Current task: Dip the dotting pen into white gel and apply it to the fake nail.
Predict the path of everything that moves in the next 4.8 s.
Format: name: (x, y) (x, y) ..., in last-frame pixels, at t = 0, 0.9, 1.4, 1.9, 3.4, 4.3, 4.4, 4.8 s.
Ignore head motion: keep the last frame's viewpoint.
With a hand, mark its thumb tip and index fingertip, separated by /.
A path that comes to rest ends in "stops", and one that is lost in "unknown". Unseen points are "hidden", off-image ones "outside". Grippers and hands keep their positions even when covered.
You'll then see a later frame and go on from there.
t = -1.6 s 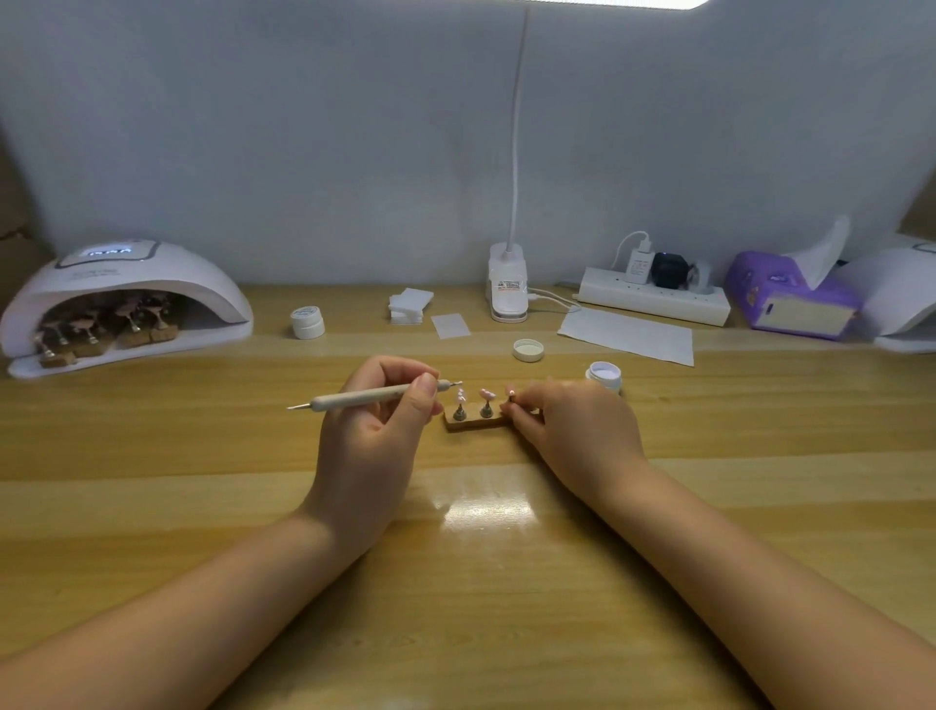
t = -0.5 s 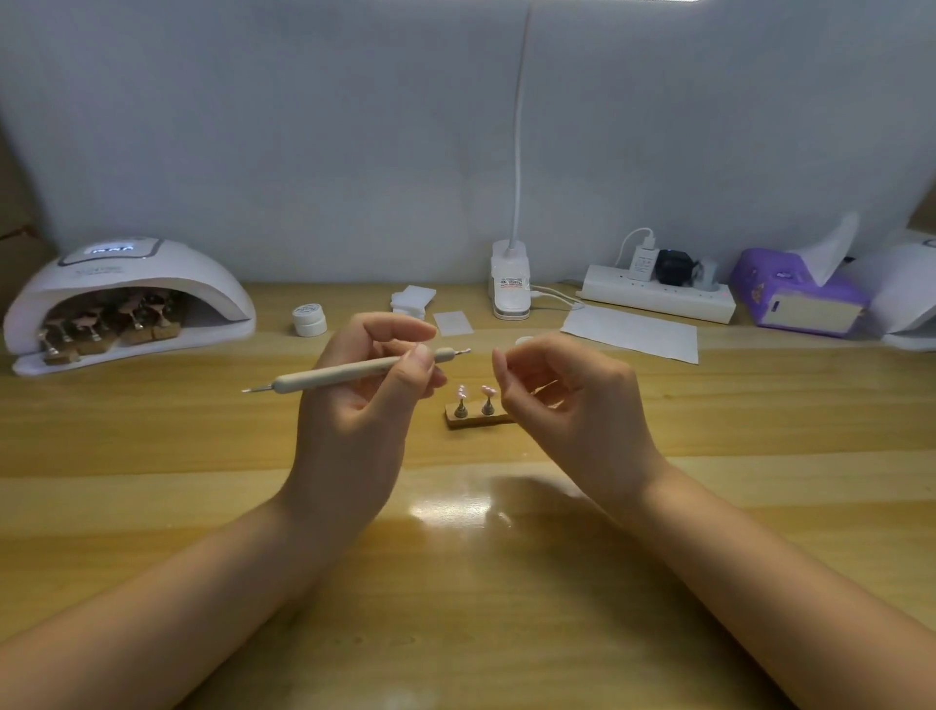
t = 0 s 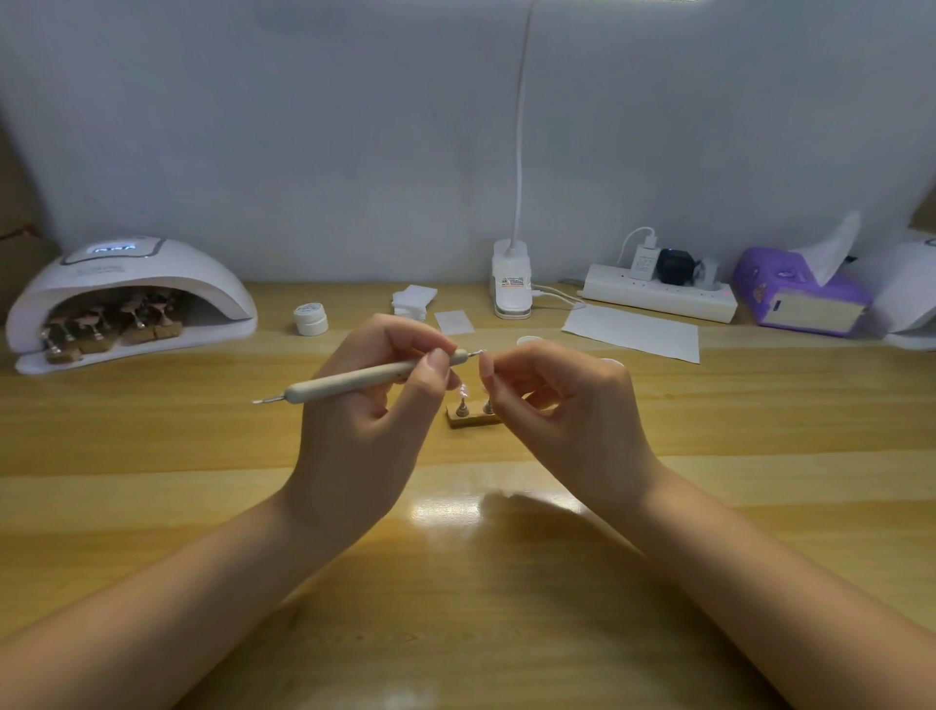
pink fake nail on metal stand: (486, 366) (486, 370) (486, 370) (492, 369) (491, 367) (517, 377) (516, 383) (513, 397)
left hand: (444, 347)/(454, 345) (453, 350)/(456, 349) (443, 352)/(455, 350) (454, 342)/(459, 350) (444, 343)/(454, 349) (424, 358)/(429, 366) (421, 363)/(430, 368) (427, 369)/(436, 374)
right hand: (485, 369)/(485, 370) (486, 373)/(487, 369) (485, 373)/(486, 369) (490, 368)/(491, 372) (491, 369)/(490, 369) (513, 373)/(512, 384) (513, 382)/(514, 388) (512, 392)/(529, 416)

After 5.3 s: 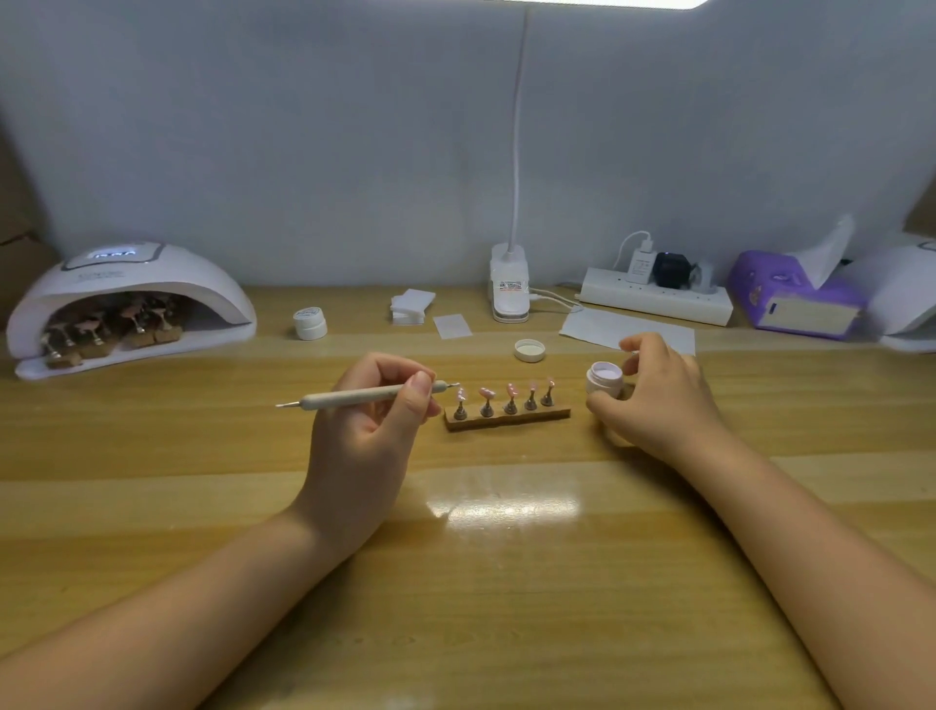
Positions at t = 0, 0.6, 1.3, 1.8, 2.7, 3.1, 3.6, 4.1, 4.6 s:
white dotting pen: (370, 395) (363, 380) (382, 365) (385, 367) (355, 340) (361, 345) (356, 365) (364, 383) (364, 387)
small white gel jar: (604, 379) (572, 346) (485, 374) (479, 376) (474, 375) (471, 379) (563, 347) (594, 380) (595, 371)
left hand: (432, 372)/(435, 377) (429, 356)/(436, 361) (450, 349)/(452, 359) (453, 352)/(452, 365) (394, 307)/(420, 336) (388, 308)/(413, 336) (396, 341)/(415, 350) (401, 368)/(420, 366) (403, 370)/(418, 370)
right hand: (588, 386)/(619, 340) (555, 358)/(596, 285) (477, 404)/(505, 305) (471, 409)/(495, 310) (457, 405)/(503, 308) (453, 408)/(501, 313) (545, 353)/(600, 302) (583, 382)/(628, 339) (519, 399)/(527, 413)

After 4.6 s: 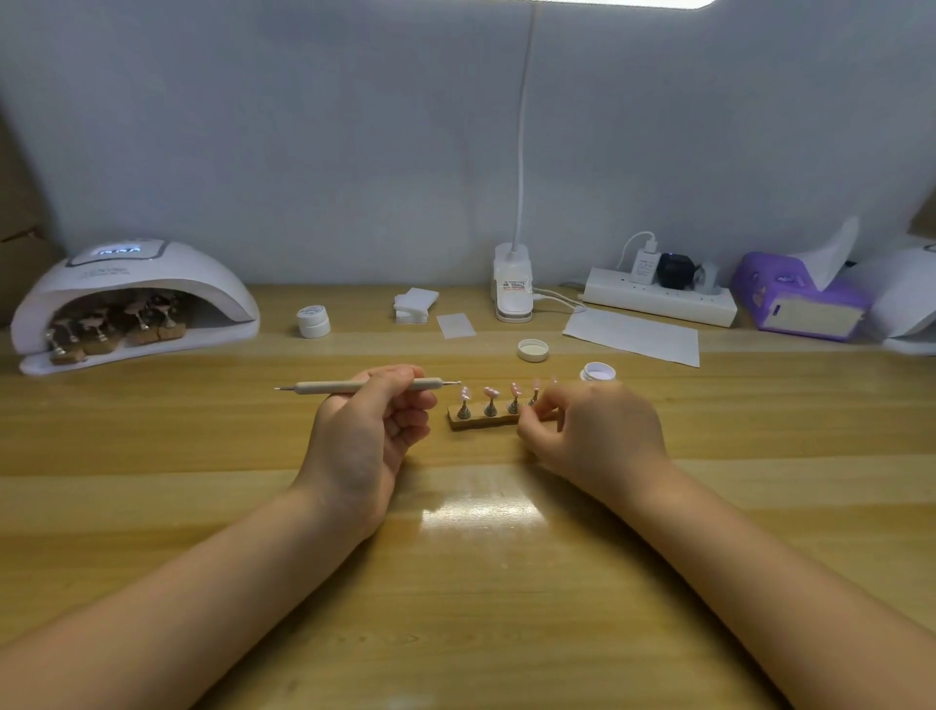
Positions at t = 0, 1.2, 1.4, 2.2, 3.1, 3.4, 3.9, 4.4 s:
white dotting pen: (369, 385) (369, 387) (364, 366) (365, 372) (349, 359) (356, 359) (361, 356) (365, 356)
pink fake nail on metal stand: (515, 398) (511, 395) (518, 376) (496, 347) stops
left hand: (407, 369)/(422, 369) (409, 370)/(423, 375) (421, 349)/(431, 353) (443, 340)/(455, 337) (433, 328)/(444, 333) (439, 329)/(450, 337) stops
right hand: (523, 399)/(531, 412) (515, 389)/(511, 401) (516, 381)/(508, 381) (490, 358)/(485, 348) stops

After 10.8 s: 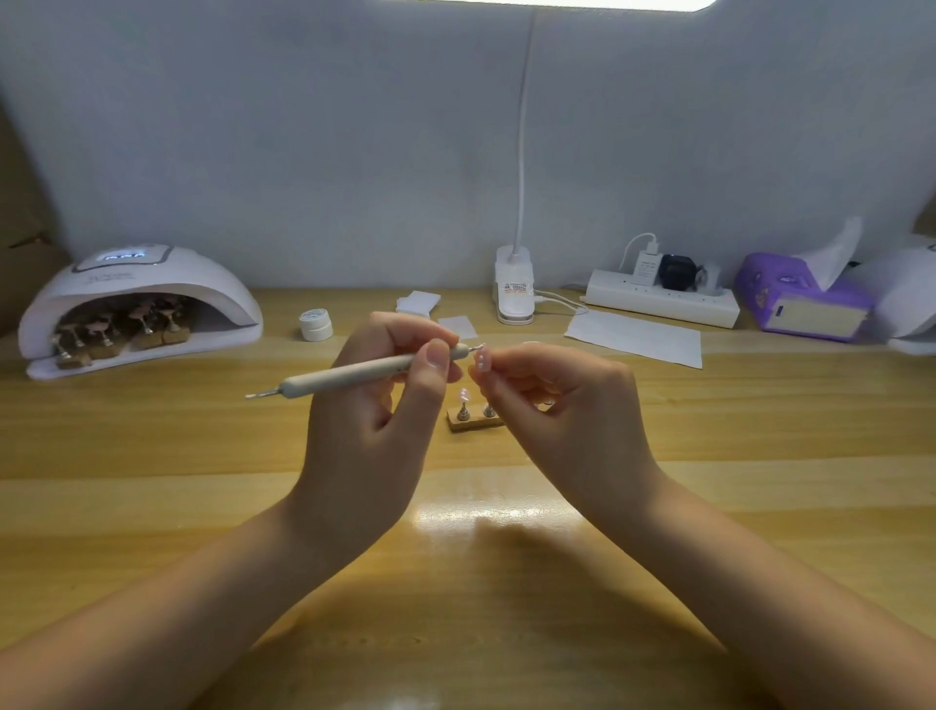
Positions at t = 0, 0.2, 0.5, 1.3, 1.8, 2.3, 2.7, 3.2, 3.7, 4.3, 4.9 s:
white dotting pen: (369, 370) (368, 372) (372, 371) (371, 376) (359, 375) (369, 379) (370, 379) (359, 380) (373, 395) (394, 418) (395, 415)
pink fake nail on metal stand: (483, 360) (483, 360) (483, 361) (484, 361) (485, 359) (485, 360) (486, 358) (490, 356) (504, 354) (509, 398) (509, 396)
left hand: (442, 340)/(457, 337) (444, 339)/(458, 338) (444, 341)/(459, 338) (445, 347)/(460, 346) (434, 344)/(452, 339) (445, 352)/(461, 352) (446, 351)/(461, 354) (431, 348)/(449, 344) (436, 361)/(447, 349) (448, 390)/(459, 381) (449, 388)/(457, 380)
right hand: (482, 367)/(476, 363) (481, 366)/(474, 362) (480, 369)/(474, 362) (481, 368)/(474, 361) (482, 367)/(476, 363) (483, 368)/(476, 360) (483, 366)/(476, 359) (485, 365)/(478, 360) (499, 370)/(490, 359) (511, 397)/(503, 396) (508, 400)/(519, 413)

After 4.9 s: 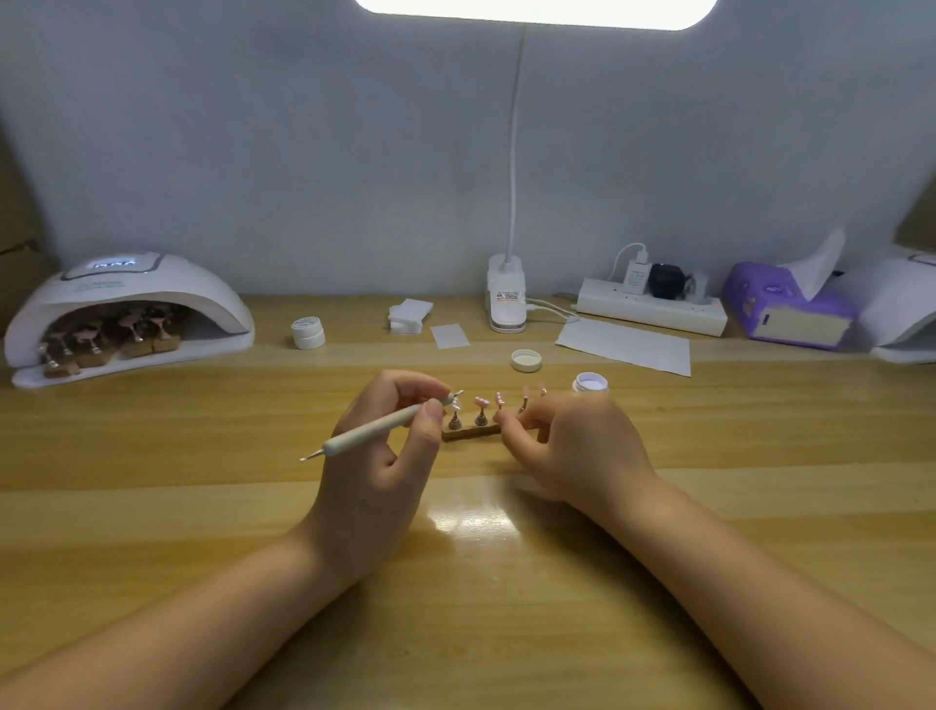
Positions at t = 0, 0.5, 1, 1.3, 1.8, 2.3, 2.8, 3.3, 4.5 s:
white dotting pen: (386, 425) (384, 424) (384, 425) (340, 364) (362, 349) (374, 358) (347, 334) (346, 330) (362, 385)
small white gel jar: (589, 384) (589, 384) (592, 384) (514, 367) (471, 384) (469, 384) (469, 383) (470, 379) (572, 385)
left hand: (441, 397)/(448, 390) (439, 397)/(450, 392) (441, 401)/(452, 392) (417, 345)/(429, 348) (429, 343)/(440, 354) (441, 353)/(451, 364) (414, 317)/(429, 339) (379, 295)/(416, 330) (416, 375)/(428, 367)
right hand: (500, 408)/(510, 421) (579, 393)/(622, 332) (574, 387)/(618, 323) (495, 397)/(541, 294) (449, 418)/(494, 307) (450, 421)/(491, 308) (447, 421)/(493, 308) (447, 410)/(500, 302) (556, 387)/(604, 339)

